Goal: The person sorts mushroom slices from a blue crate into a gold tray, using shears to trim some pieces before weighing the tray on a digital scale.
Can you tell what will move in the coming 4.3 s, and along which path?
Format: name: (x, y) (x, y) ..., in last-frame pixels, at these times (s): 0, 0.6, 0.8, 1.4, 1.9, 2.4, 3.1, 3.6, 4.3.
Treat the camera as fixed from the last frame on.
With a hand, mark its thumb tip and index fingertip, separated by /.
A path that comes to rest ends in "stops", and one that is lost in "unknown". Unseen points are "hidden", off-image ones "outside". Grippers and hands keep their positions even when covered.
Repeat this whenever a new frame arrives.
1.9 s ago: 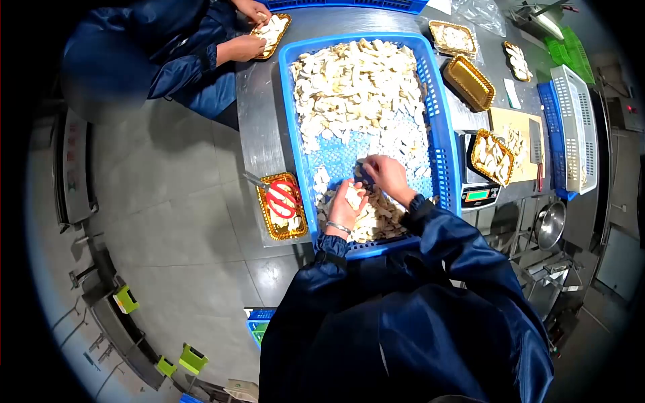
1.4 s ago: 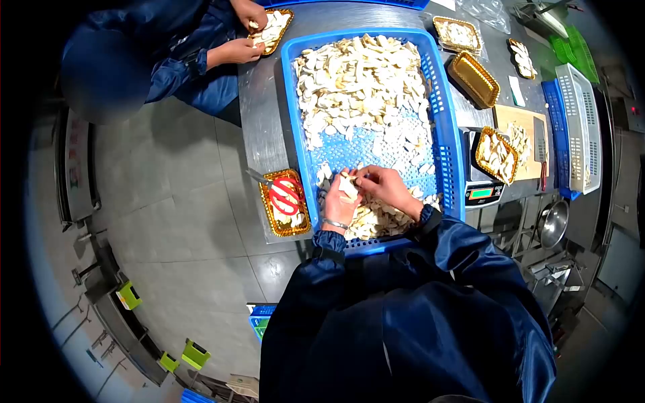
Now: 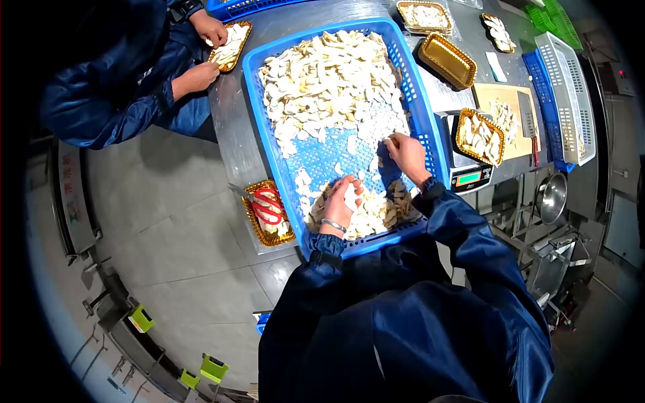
left hand: (345, 177)/(352, 176) (342, 180)/(350, 180) (346, 180)/(353, 180) (334, 176)/(342, 177) (333, 181)/(339, 181) stops
right hand: (387, 138)/(392, 138) (387, 161)/(386, 152) (397, 155)/(400, 148) (390, 151)/(397, 145) (389, 170)/(391, 164) (393, 176)/(396, 171) (395, 149)/(398, 144) (391, 164)/(397, 158) (371, 177)/(365, 172)

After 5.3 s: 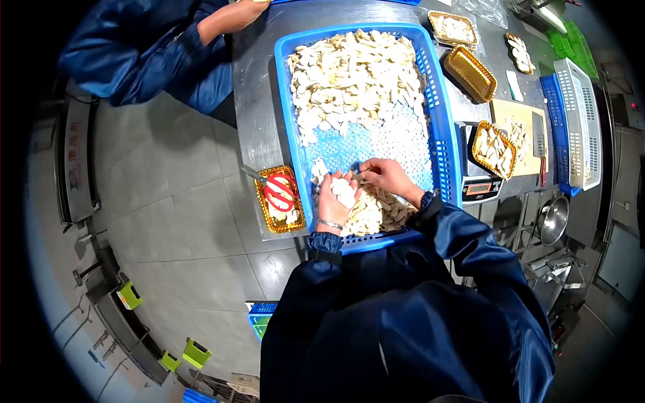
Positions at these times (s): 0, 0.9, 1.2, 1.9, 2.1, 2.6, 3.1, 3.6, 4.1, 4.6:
red-handled shears: (276, 189) (276, 189) (276, 189) (276, 189) (276, 189) (276, 189) (271, 185) (271, 198) (375, 234) (392, 239)
handful of mushroom slices: (344, 191) (340, 186) (339, 186) (354, 191) (362, 193) (333, 195) (246, 250) (229, 245) (316, 210) (325, 211)
long mushroom slice: hidden hidden (404, 139) (390, 146) (377, 160) (341, 174) (243, 228) (229, 224) hidden hidden
left hand: (328, 172)/(340, 171) (325, 167)/(336, 166) (327, 168)/(336, 167) (345, 167)/(353, 170) (366, 170)/(367, 165) (341, 185)/(337, 180) (250, 240)/(242, 232) (232, 236)/(228, 227) (333, 212)/(326, 201) (337, 211)/(339, 199)
right hand: (362, 173)/(364, 168) (412, 107)/(421, 93) (420, 123)/(414, 115) (396, 152)/(395, 145) (385, 167)/(384, 155) (361, 158)/(357, 157) (276, 185)/(281, 177) (260, 208)/(278, 194) (363, 240)/(369, 236) (385, 242)/(394, 241)

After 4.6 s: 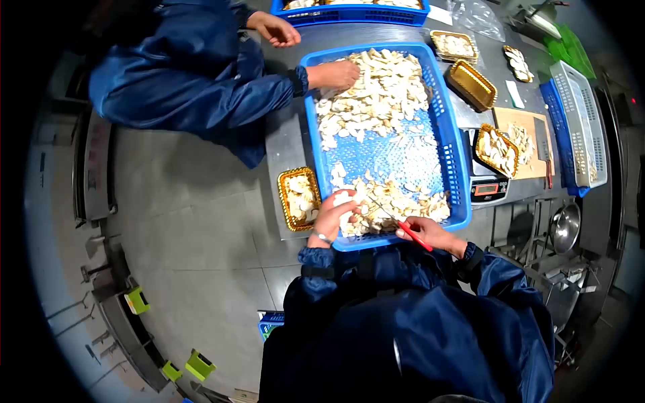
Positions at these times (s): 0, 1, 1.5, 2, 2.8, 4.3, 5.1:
red-handled shears: (405, 229) (413, 201) (445, 150) (450, 97) (458, 113) stops
handful of mushroom slices: (343, 200) (337, 206) (349, 206) (372, 204) (382, 186) (379, 194) (370, 187)
left hand: (354, 200)/(356, 191) (348, 205)/(348, 200) (346, 187)/(353, 185) (373, 187)/(376, 186) (372, 167)/(382, 168) (374, 172)/(380, 174) (358, 167)/(368, 167)
right hand: (398, 230)/(407, 232) (406, 201)/(412, 201) (445, 144)/(450, 149) (450, 98)/(457, 104) (403, 171)/(399, 166) (404, 143)/(405, 137) (404, 142)/(404, 145)

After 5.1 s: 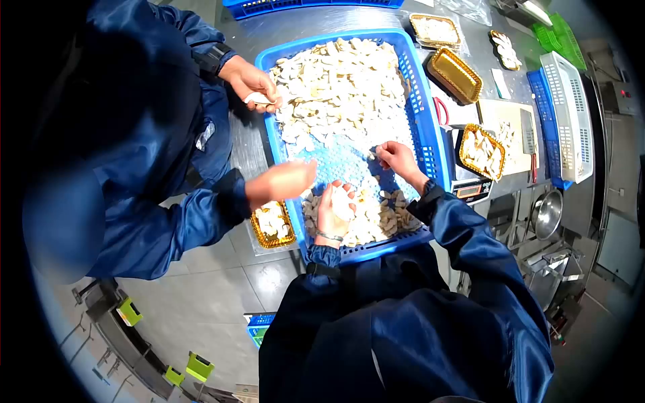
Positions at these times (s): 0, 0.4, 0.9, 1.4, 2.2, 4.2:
gold tray of mushroom slices: (483, 152) (483, 152) (483, 152) (490, 155) (504, 159) (405, 3)
handful of mushroom slices: (342, 204) (340, 215) (356, 211) (475, 167) (477, 147) (380, 209)
left hand: (328, 183)/(338, 181) (330, 191)/(338, 192) (344, 189)/(358, 189) (471, 147)/(477, 146) (476, 141)/(473, 128) (364, 200)/(366, 189)
right hand: (378, 148)/(378, 151) (373, 161)/(373, 159) (401, 182)/(403, 179) (506, 169)/(503, 168) (514, 172)/(506, 171) (427, 19)/(430, 21)

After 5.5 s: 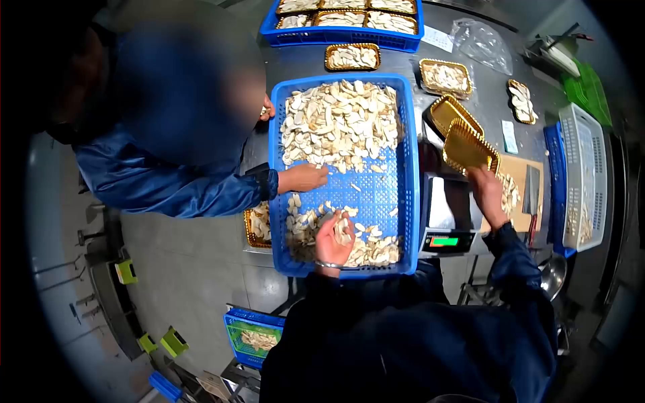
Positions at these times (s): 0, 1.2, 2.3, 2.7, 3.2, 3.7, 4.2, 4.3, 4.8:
gold tray: (471, 149) (458, 203) (460, 207) (462, 202) stops
handful of mushroom slices: (342, 231) (392, 229) (445, 213) (442, 197) (458, 198) stops
left hand: (333, 214)/(337, 210) (403, 218)/(407, 215) (459, 199)/(461, 197) (451, 198)/(451, 188) (344, 216)/(347, 210) (325, 215)/(333, 213) (330, 210)/(336, 209) (334, 211)/(339, 210) (335, 211)/(341, 211)
right hand: (472, 175)/(471, 170) (472, 249)/(475, 245) (484, 224)/(491, 216) (497, 201)/(501, 191) (388, 141)/(395, 124) (380, 176)/(370, 162) (374, 190)/(380, 189) (376, 198)/(380, 195) (377, 198)/(381, 194)

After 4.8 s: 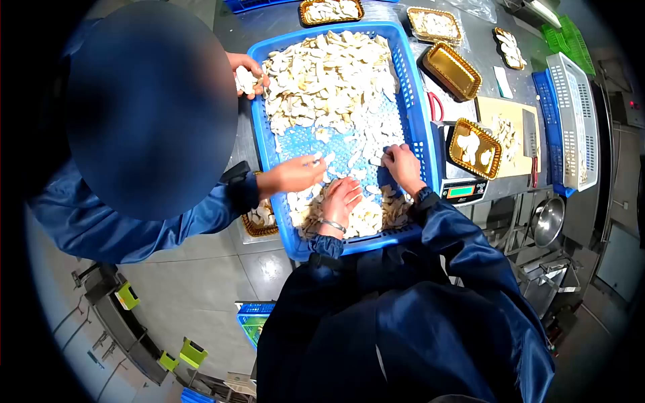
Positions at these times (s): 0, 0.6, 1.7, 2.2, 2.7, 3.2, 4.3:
small handful of mushroom slices: hidden (348, 183) (350, 171) (333, 167) (324, 173) (340, 178) (354, 198)
left hand: (345, 177)/(350, 176) (336, 166)/(347, 167) (341, 153)/(348, 155) (326, 150)/(330, 146) (319, 157)/(321, 152) (394, 102)/(408, 102) (352, 185)/(352, 178)
right hand: (386, 155)/(390, 150) (365, 155)/(377, 153) (377, 127)/(387, 127) (363, 172)/(355, 158) (353, 187)/(343, 178) (389, 120)/(388, 106) (401, 160)/(406, 151)

